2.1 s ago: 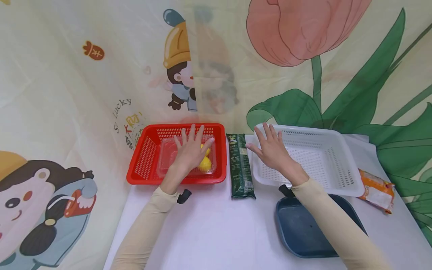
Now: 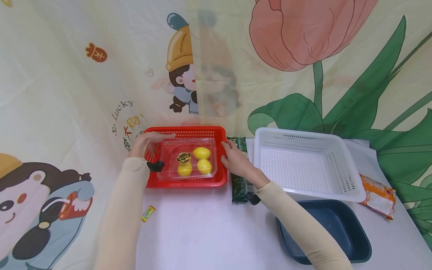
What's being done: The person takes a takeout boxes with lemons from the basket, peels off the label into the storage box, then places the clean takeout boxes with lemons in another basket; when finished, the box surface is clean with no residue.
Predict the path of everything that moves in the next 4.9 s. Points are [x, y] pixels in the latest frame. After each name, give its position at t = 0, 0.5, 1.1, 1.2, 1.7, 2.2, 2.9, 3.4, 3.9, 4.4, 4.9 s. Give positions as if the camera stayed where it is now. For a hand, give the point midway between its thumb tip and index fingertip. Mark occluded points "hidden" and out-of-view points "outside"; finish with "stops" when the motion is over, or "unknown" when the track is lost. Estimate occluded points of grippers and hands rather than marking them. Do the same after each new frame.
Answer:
clear plastic takeout box with lemons: [188, 158] [189, 158] [191, 157] [192, 157] [189, 155] [187, 151] [188, 161] [188, 191] [192, 215] [196, 229] [196, 227]
round black and yellow label sticker: [184, 157] [184, 157] [187, 155] [187, 155] [187, 154] [184, 149] [182, 160] [181, 192] [186, 218] [191, 232] [192, 230]
left hand: [168, 137] [169, 145] [174, 143] [175, 143] [172, 142] [169, 138] [167, 140] [166, 165] [170, 186] [172, 197] [174, 199]

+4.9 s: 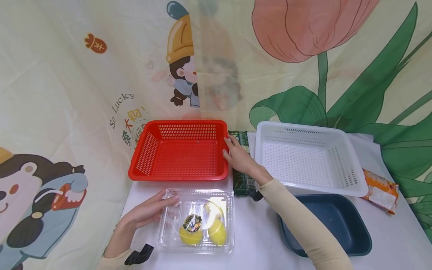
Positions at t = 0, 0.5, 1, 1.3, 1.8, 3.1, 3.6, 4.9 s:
round black and yellow label sticker: [192, 223] [193, 220] [193, 220] [193, 220] [193, 220] hidden [190, 223] [272, 192]
right hand: [222, 144] [222, 144] [222, 145] [215, 146] [185, 178] [187, 229] [190, 227] [274, 196]

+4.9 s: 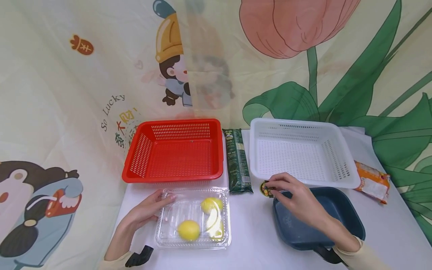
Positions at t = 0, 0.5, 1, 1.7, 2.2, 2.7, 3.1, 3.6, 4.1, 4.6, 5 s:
round black and yellow label sticker: [267, 189] [296, 202] [301, 209] stops
right hand: [269, 192] [299, 204] [302, 211] [300, 212] [301, 212] [298, 196] [311, 169] [327, 147] [335, 140] [340, 139] [341, 140]

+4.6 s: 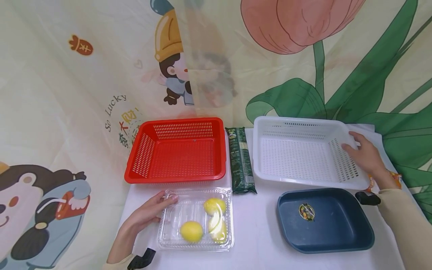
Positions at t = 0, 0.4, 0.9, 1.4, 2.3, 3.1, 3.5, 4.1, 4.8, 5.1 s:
clear plastic takeout box with lemons: [196, 219] [196, 219] [196, 219] [195, 219] [213, 197] [256, 162] [276, 149] [299, 144] [312, 147] [311, 148]
left hand: [173, 195] [172, 195] [169, 196] [171, 193] [190, 169] [232, 134] [254, 124] [275, 122] [286, 128] [283, 129]

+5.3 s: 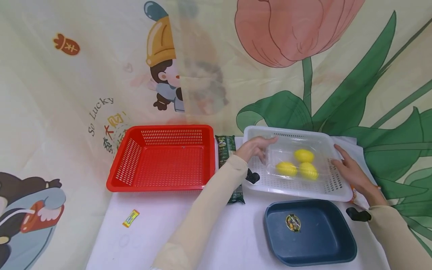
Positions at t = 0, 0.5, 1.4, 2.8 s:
left hand: [271, 140] [271, 143] [271, 143] [263, 123]

